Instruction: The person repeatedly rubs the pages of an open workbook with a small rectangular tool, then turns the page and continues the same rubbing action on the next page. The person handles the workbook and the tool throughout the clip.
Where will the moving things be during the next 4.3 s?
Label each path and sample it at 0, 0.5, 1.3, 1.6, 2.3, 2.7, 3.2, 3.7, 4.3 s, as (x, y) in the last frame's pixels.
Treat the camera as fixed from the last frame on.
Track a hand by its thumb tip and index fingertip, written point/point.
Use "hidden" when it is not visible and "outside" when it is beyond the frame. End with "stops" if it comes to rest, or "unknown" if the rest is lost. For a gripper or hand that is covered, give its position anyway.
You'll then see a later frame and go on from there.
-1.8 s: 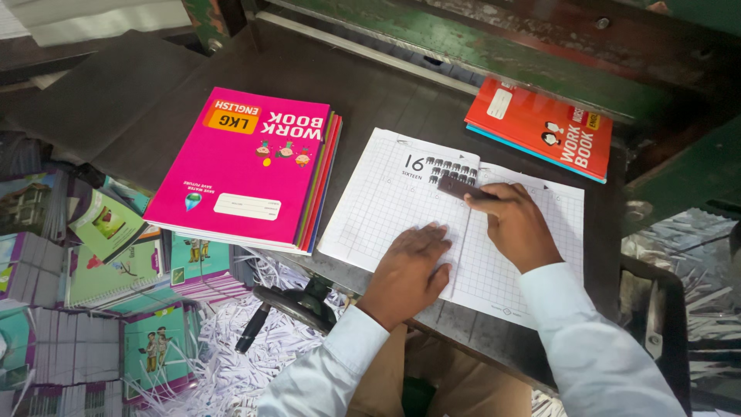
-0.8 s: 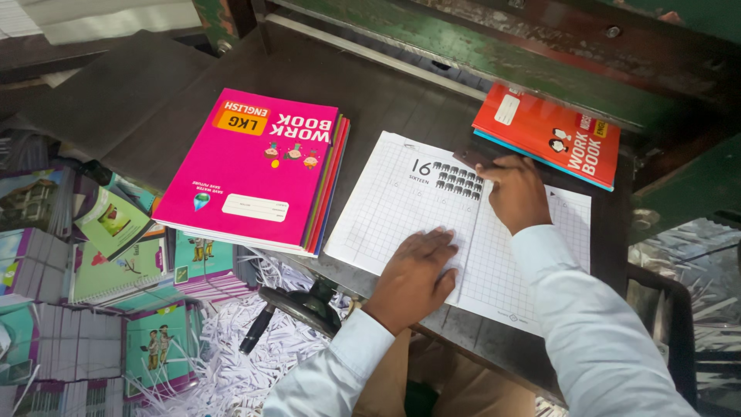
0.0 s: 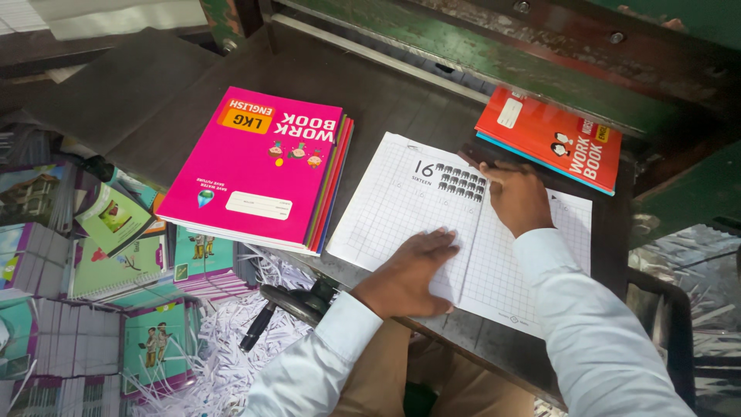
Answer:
dark brown rectangular rubbing tool: (479, 161) (476, 177) (472, 194) (470, 207) (469, 233) (465, 246) (459, 269) (455, 290) (456, 296)
left hand: (447, 309)/(456, 248) (448, 309)/(454, 253) (452, 308)/(455, 252) (452, 308)/(455, 241) (456, 309)/(448, 211) (455, 308)/(448, 212) (454, 307)/(448, 214) (452, 308)/(448, 216) (452, 315)/(456, 230)
right hand: (497, 181)/(482, 165) (496, 190)/(484, 172) (499, 209)/(481, 189) (496, 222)/(479, 202) (493, 249)/(473, 229) (492, 262)/(471, 241) (490, 287)/(469, 264) (487, 308)/(465, 284) (491, 314)/(466, 289)

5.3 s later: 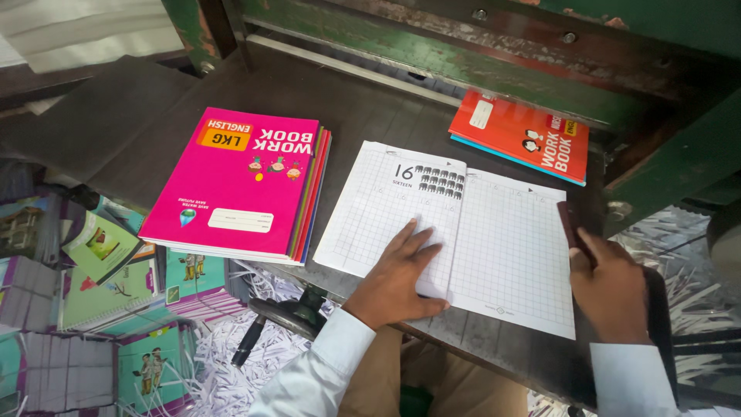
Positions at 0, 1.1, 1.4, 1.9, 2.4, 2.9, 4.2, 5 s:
dark brown rectangular rubbing tool: (571, 229) (586, 237) (589, 236) (594, 255) stops
left hand: (441, 308)/(436, 248) (443, 308)/(437, 249) (442, 309)/(437, 249) (431, 277)/(432, 231) (381, 231)/(397, 204) (392, 239)/(405, 213) (402, 244)/(410, 220) (401, 244)/(410, 222)
right hand: (575, 253)/(583, 230) (587, 257)/(590, 247) (589, 257)/(593, 248) (550, 297)/(572, 273) (513, 318)/(558, 292) (501, 314)/(576, 301) (519, 294)/(567, 253) (557, 289)/(547, 272)

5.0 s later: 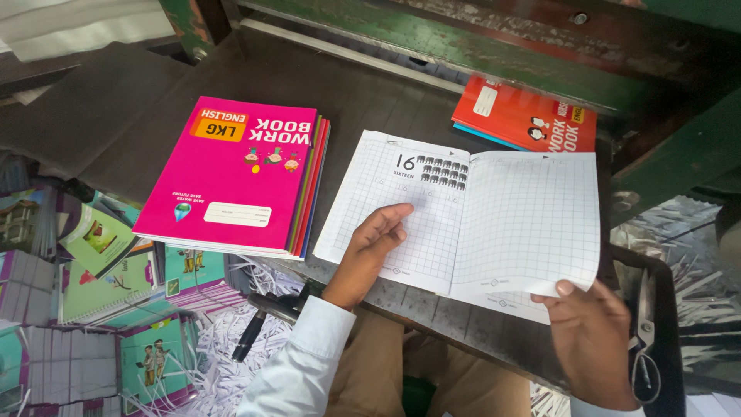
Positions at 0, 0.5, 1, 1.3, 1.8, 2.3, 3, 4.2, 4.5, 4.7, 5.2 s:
dark brown rectangular rubbing tool: (607, 257) (607, 257) (607, 257) (607, 257) (607, 257) (607, 257) (607, 257) (607, 257) (607, 257) (607, 257) (605, 228)
left hand: (402, 235)/(411, 213) (403, 236)/(414, 214) (401, 228)/(413, 215) (413, 238)/(408, 204) (398, 236)/(380, 182) (406, 235)/(406, 209) (394, 217)/(387, 212) (421, 238)/(372, 206) (419, 236)/(375, 204) (420, 235)/(392, 208) (417, 235)/(391, 206)
right hand: (563, 281)/(553, 264) (491, 277)/(489, 264) (429, 280)/(432, 268) (412, 281)/(422, 273) (466, 257)/(467, 251) (485, 261)/(487, 244) (485, 261)/(487, 245) (484, 261)/(488, 246) (499, 256)/(501, 241) (545, 242)/(550, 230) (592, 246)/(602, 228)

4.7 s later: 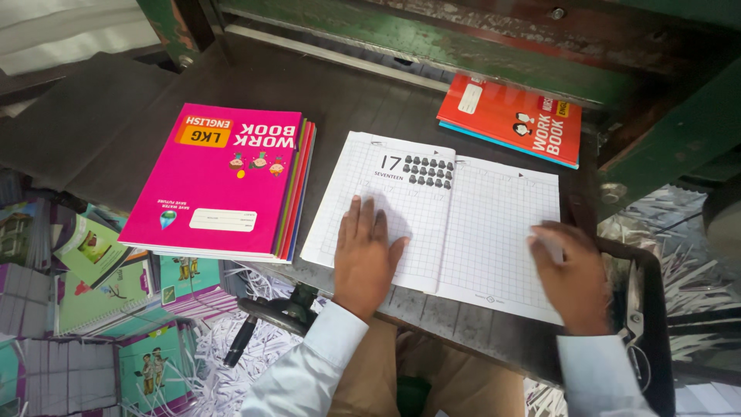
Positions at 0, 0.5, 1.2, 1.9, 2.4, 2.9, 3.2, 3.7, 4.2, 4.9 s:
dark brown rectangular rubbing tool: (582, 218) (585, 225) (462, 223) (436, 242) (435, 237) (435, 220) (434, 209) (436, 186) (438, 167) (442, 149)
right hand: (531, 240)/(536, 228) (579, 242)/(588, 225) (487, 246)/(473, 223) (466, 266)/(446, 248) (465, 260)/(445, 245) (465, 241)/(445, 228) (463, 230)/(446, 218) (467, 208)/(448, 197) (469, 188)/(453, 179) (469, 163)/(454, 158)

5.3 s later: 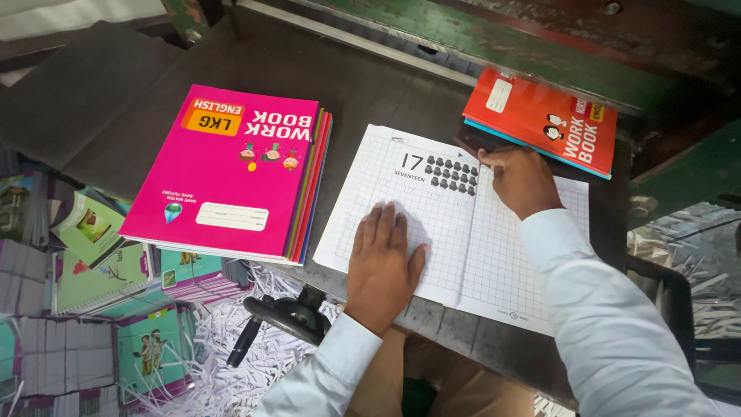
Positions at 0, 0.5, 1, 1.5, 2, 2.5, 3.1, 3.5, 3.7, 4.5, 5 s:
dark brown rectangular rubbing tool: (475, 148) (473, 153) (466, 174) (459, 198) (454, 218) (448, 240) (441, 266) (439, 283) (436, 293) (439, 308) (442, 301)
right hand: (495, 163)/(482, 155) (497, 176)/(483, 152) (498, 193)/(479, 171) (491, 216)/(472, 196) (486, 237)/(466, 215) (478, 257)/(461, 237) (476, 282)/(456, 263) (476, 299)/(456, 278) (477, 309)/(454, 288) (474, 327)/(456, 302) (479, 315)/(459, 295)

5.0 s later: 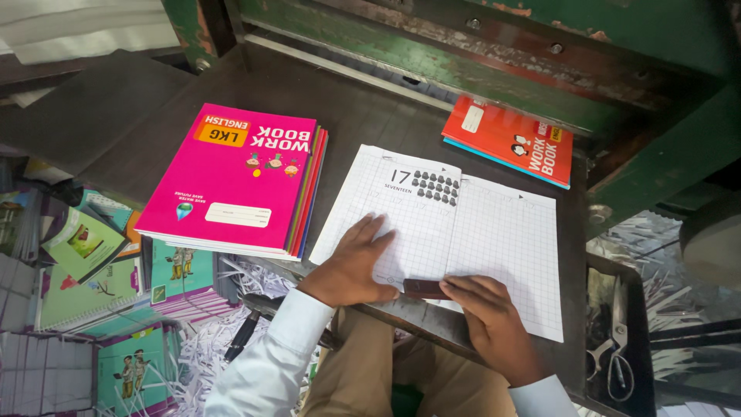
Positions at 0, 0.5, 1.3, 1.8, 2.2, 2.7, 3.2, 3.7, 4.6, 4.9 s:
dark brown rectangular rubbing tool: (430, 290) (431, 311) (527, 249) (578, 252) (577, 254) (579, 261) stops
left hand: (392, 294)/(389, 234) (394, 295)/(389, 235) (394, 294)/(386, 233) (407, 276)/(386, 236) (385, 235)/(381, 225) (376, 224)/(379, 218) (380, 228)/(380, 223) (382, 229)/(380, 225) (374, 226)/(379, 219) (375, 216)/(376, 207)
right hand: (462, 304)/(444, 285) (467, 318)/(445, 301) (542, 279)/(539, 256) (576, 267)/(579, 259) (570, 266)/(576, 259) (501, 311)/(553, 281) (492, 311)/(548, 288) (493, 309)/(542, 283) (451, 283)/(484, 244) (437, 282)/(459, 238)

